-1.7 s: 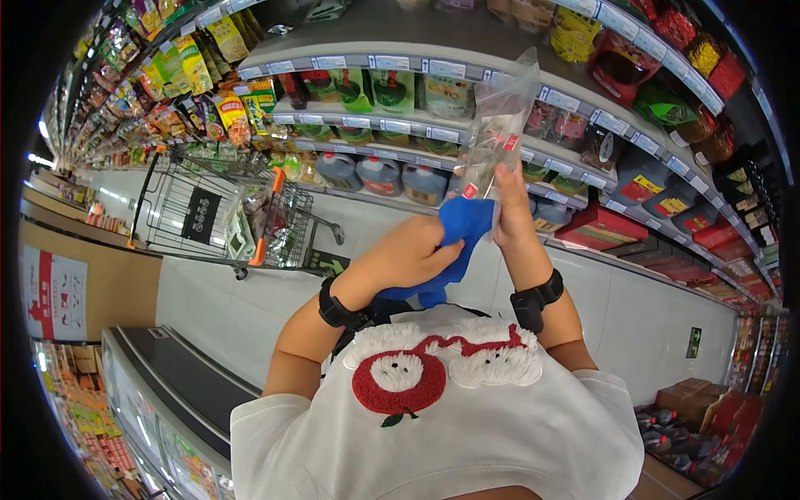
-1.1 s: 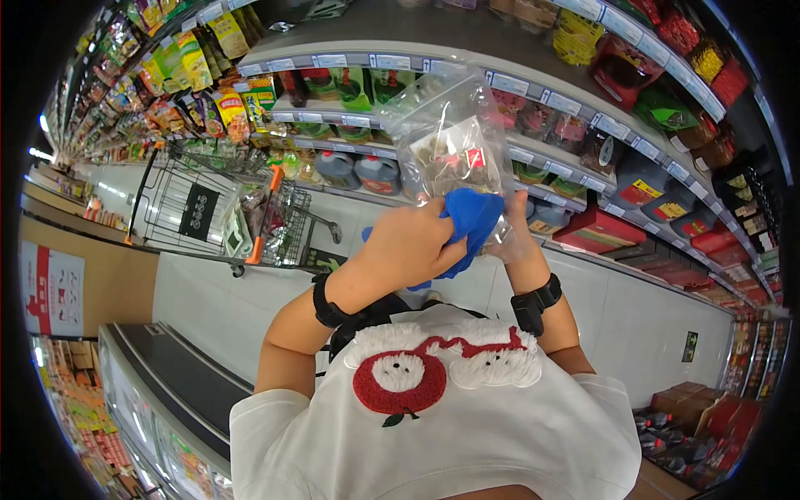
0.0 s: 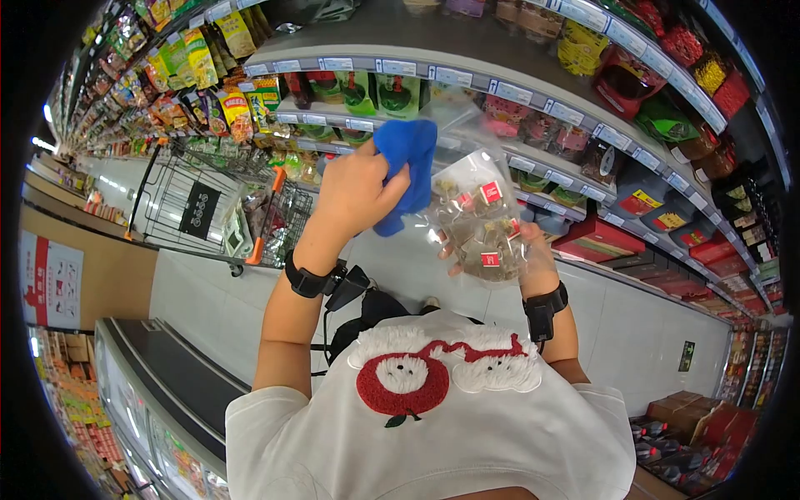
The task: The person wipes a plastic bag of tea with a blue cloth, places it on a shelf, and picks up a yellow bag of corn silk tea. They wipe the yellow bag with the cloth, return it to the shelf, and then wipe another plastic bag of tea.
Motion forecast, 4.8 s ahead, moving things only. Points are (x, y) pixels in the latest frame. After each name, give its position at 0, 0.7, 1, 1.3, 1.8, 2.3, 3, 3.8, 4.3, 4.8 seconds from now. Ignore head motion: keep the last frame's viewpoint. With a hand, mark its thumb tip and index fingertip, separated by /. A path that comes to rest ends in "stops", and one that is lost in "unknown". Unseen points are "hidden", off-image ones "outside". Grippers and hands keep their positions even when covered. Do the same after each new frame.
blue cloth: (406, 169) (405, 176) (433, 216) (425, 220) (340, 207) (206, 219) (156, 221) (188, 205) (202, 220) (223, 277)
clear tea bag pouch with peach label: (472, 206) (468, 200) (488, 169) (473, 161) (389, 149) (224, 185) (200, 187) (207, 180) (217, 167) (230, 213)
left hand: (405, 172)/(394, 165) (401, 177)/(386, 177) (433, 215)/(412, 217) (431, 228)/(413, 233) (351, 208)/(337, 225) (214, 207)/(207, 223) (162, 209)/(161, 212) (195, 217)/(192, 218) (207, 227)/(203, 233) (216, 246)/(225, 247)
right hand: (530, 228)/(466, 204) (518, 230)/(466, 198) (528, 196)/(482, 167) (494, 183)/(458, 153) (398, 149)/(377, 143) (217, 231)/(209, 174) (199, 195)/(199, 187) (205, 196)/(204, 183) (214, 182)/(216, 167) (224, 209)/(226, 204)

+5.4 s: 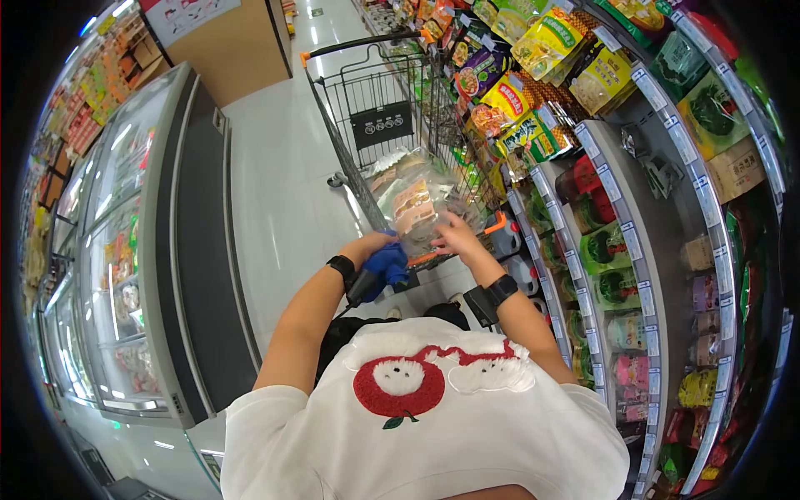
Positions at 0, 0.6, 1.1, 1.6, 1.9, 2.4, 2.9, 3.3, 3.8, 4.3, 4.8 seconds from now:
blue cloth: (385, 265) (404, 284) (512, 310) (648, 372) (667, 384) (677, 375) (671, 370) (670, 370) (672, 387) (635, 405) (645, 351)
yellow bag of corn silk tea: (698, 387) (698, 387) (698, 387) (698, 387) (698, 387) hidden hidden hidden (684, 416) (662, 418) (641, 372)
left hand: (400, 236)/(400, 244) (422, 282)/(409, 274) (543, 302)/(518, 298) (653, 371)/(664, 354) (675, 380)/(689, 362) (694, 382)/(695, 372) (692, 379)/(692, 371) (691, 381)/(690, 373) (687, 397)/(686, 388) (649, 405)/(652, 401) (659, 333)/(662, 323)
right hand: (435, 225)/(437, 212) (450, 233)/(455, 221) (532, 317)/(538, 309) (618, 416)/(621, 410) (648, 433)/(651, 427) (674, 422)/(676, 423) (685, 410)/(691, 409) (681, 416)/(685, 414) (675, 433)/(672, 433) (647, 437)/(653, 421) (622, 404)/(628, 380)

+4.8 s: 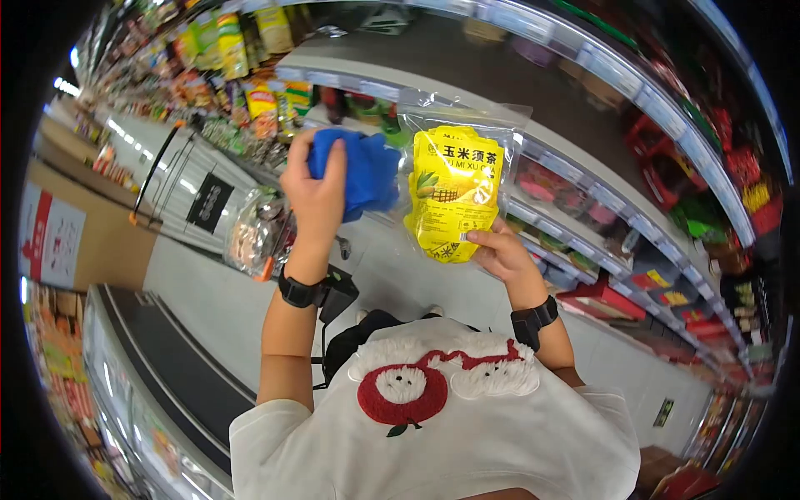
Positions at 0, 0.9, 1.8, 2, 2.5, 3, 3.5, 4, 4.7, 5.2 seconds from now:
blue cloth: (359, 172) (243, 190) (238, 141) (235, 167) (247, 154) (294, 196) (334, 205) (305, 170) (328, 227) (325, 230)
yellow bag of corn silk tea: (456, 182) (312, 182) (308, 187) (305, 195) (316, 185) (321, 166) (375, 119) (365, 144) (408, 142) (369, 158)
left hand: (345, 144)/(335, 134) (249, 197)/(236, 174) (240, 135)/(235, 111) (269, 151)/(268, 128) (249, 153)/(249, 134) (338, 206)/(344, 185) (349, 229)/(353, 202) (306, 173)/(299, 150) (345, 189)/(336, 187) (347, 191)/(339, 195)
right hand: (469, 236)/(459, 203) (315, 236)/(315, 200) (318, 241)/(317, 200) (313, 238)/(311, 197) (333, 238)/(332, 196) (344, 223)/(347, 186) (373, 182)/(383, 150) (360, 209)/(372, 170) (422, 202)/(420, 169) (408, 202)/(413, 186)

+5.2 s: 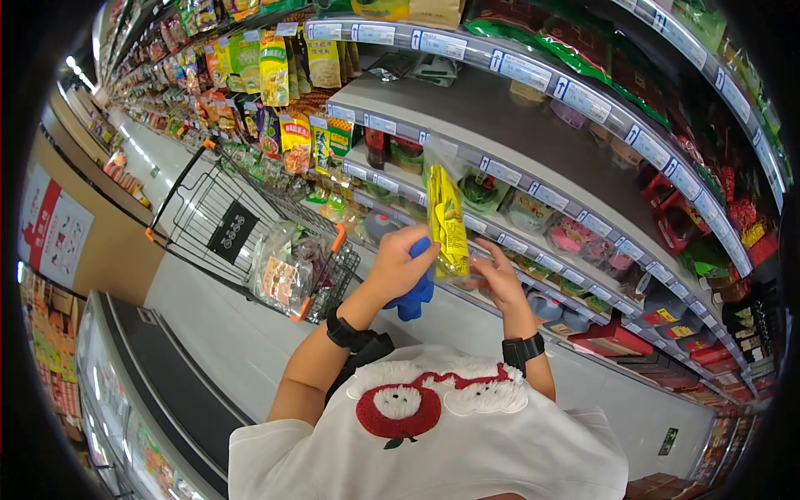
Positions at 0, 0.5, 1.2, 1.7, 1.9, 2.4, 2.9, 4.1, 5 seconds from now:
blue cloth: (415, 282) (422, 301) (416, 263) (438, 285) (420, 257) (420, 263) (416, 272) (361, 269) (386, 257)
yellow bag of corn silk tea: (446, 215) (456, 225) (463, 241) (446, 237) (450, 246) (441, 253) (436, 250) (421, 288) (432, 260)
left hand: (440, 248)/(430, 251) (460, 288)/(454, 280) (411, 230)/(407, 229) (446, 269)/(442, 264) (426, 245)/(420, 240) (428, 254)/(421, 249) (426, 264)/(421, 258) (382, 223)/(375, 222) (384, 222)/(380, 222)
right hand: (475, 257)/(474, 241) (465, 282)/(458, 233) (503, 293)/(452, 257) (469, 282)/(443, 250) (476, 295)/(442, 258) (457, 302)/(432, 269) (456, 303)/(430, 271) (445, 326)/(416, 279) (451, 304)/(427, 266)

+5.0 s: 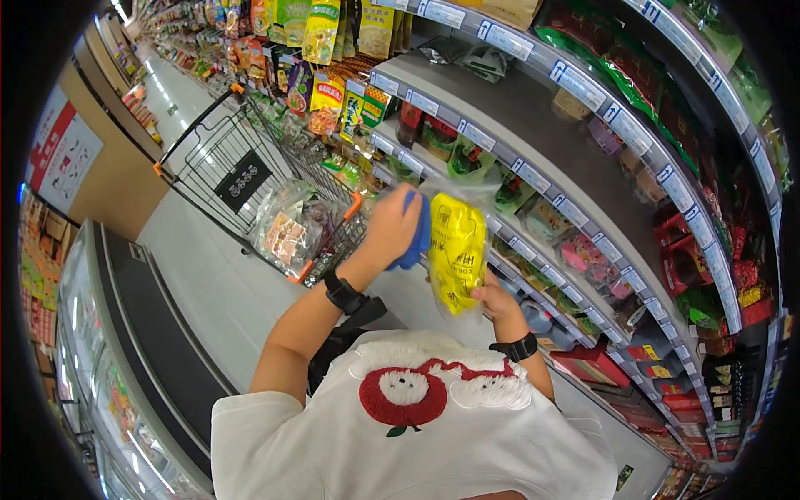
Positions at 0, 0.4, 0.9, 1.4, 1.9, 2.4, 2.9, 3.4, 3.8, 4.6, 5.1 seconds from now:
blue cloth: (412, 234) (431, 286) (429, 295) (439, 296) (433, 296) (433, 286) (427, 288) (423, 310) (421, 270) (442, 234) (430, 193)
yellow bag of corn silk tea: (456, 246) (499, 213) (519, 226) (543, 228) (549, 226) (550, 231) (527, 239) (494, 227) (491, 186) (451, 194) (441, 220)
left hand: (418, 198)/(414, 197) (448, 242)/(445, 249) (436, 223)/(470, 237) (461, 256)/(479, 269) (454, 252)/(477, 266) (460, 235)/(485, 254) (458, 243)/(483, 254) (452, 257)/(480, 271) (434, 219)/(456, 230) (457, 254)/(470, 221) (428, 221)/(435, 178)
right hand: (469, 293)/(449, 251) (490, 259)/(481, 220) (473, 297)/(487, 212) (470, 278)/(492, 225) (498, 284)/(511, 212) (506, 262)/(517, 211) (474, 296)/(499, 223) (526, 249)/(497, 229) (523, 221)/(501, 209) (476, 231)/(471, 220) (468, 237)/(459, 238)

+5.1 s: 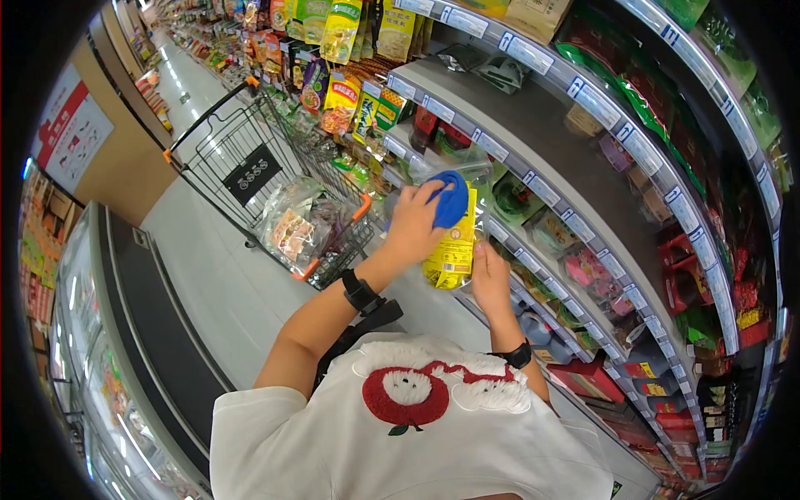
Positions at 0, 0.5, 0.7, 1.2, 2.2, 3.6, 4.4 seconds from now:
blue cloth: (444, 200) (434, 195) (423, 183) (443, 200) (439, 215) (426, 241) (303, 267)
yellow bag of corn silk tea: (452, 227) (438, 236) (436, 236) (440, 237) (448, 238) (439, 196) (354, 219)
left hand: (439, 227)/(449, 186) (432, 224)/(439, 181) (419, 208)/(420, 169) (435, 227)/(446, 184) (440, 228)/(443, 203) (416, 263)/(435, 234) (317, 227)/(326, 225)
right hand: (478, 246)/(469, 247) (467, 252)/(461, 258) (464, 252)/(459, 258) (466, 251)/(463, 260) (470, 248)/(468, 253) (467, 226)/(460, 227) (386, 225)/(373, 227)

